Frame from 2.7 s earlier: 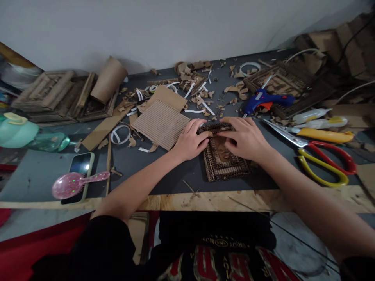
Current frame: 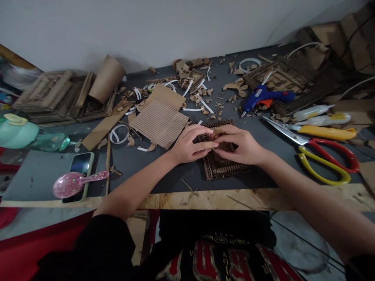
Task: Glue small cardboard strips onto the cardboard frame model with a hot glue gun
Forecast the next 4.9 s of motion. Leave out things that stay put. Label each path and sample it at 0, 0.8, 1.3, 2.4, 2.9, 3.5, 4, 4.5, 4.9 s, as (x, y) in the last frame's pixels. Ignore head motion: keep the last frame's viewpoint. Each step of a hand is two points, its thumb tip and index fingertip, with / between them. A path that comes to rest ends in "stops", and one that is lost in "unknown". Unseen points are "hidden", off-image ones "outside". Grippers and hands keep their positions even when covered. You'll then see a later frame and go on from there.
blue hot glue gun: (265, 96) (259, 99) (276, 90) (243, 109) (243, 109) (245, 111) (257, 101) (262, 99) (262, 99)
left hand: (208, 147)/(217, 145) (212, 147)/(213, 141) (210, 145)/(214, 139) (210, 141)/(212, 138) (210, 141)/(213, 138) (210, 141)/(212, 138) (211, 143)/(211, 140) stops
right hand: (215, 148)/(212, 148) (257, 108)/(268, 96) (267, 103)/(270, 98) (245, 114)/(241, 104) (246, 114)/(239, 104) (247, 114)/(245, 101) (249, 111)/(261, 87) (213, 141)/(210, 142) (217, 136)/(214, 137)

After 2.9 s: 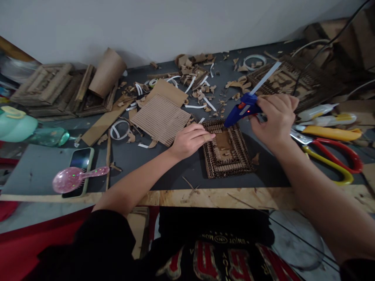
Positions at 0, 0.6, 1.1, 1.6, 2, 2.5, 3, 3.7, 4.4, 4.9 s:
blue hot glue gun: (247, 107) (249, 109) (262, 99) (267, 98) stops
small cardboard strip: hidden hidden hidden (214, 141) (216, 138) (217, 131) stops
left hand: (212, 139)/(216, 136) (212, 139)/(215, 136) (213, 141)/(213, 138) (211, 142)/(212, 140) (214, 144)/(213, 138) (206, 135)/(213, 129) (204, 135)/(211, 132) stops
right hand: (250, 112)/(243, 102) (251, 112)/(249, 99) (253, 110)/(267, 85) (216, 139)/(213, 140) (220, 134)/(217, 135) (229, 125)/(223, 128) (227, 127)/(220, 131) (226, 128)/(219, 132) (231, 126)/(222, 133) (229, 127)/(223, 134)

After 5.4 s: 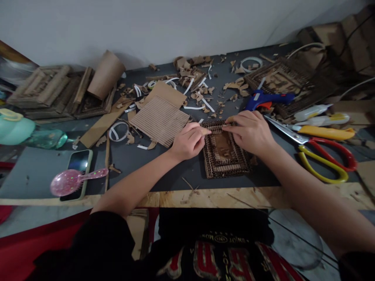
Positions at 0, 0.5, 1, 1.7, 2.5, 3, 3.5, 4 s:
layered cardboard frame model: (224, 149) (224, 149) (224, 149) (222, 143) (220, 153) (219, 156) stops
corrugated cardboard sheet: (159, 122) (159, 122) (159, 122) (159, 122) (161, 120) (148, 113) (161, 107) (207, 95)
left hand: (202, 135)/(210, 134) (202, 135)/(209, 135) (196, 133)/(207, 128) (189, 131)/(195, 132) (138, 108)/(142, 110) (147, 124)/(129, 108) (148, 111)/(147, 108) (185, 127)/(160, 100)
right hand: (232, 125)/(221, 130) (229, 127)/(221, 132) (230, 129)/(223, 128) (232, 129)/(224, 127) (221, 155)/(208, 136) (286, 127)/(285, 120) (271, 143)/(275, 119) (225, 115)/(219, 119)

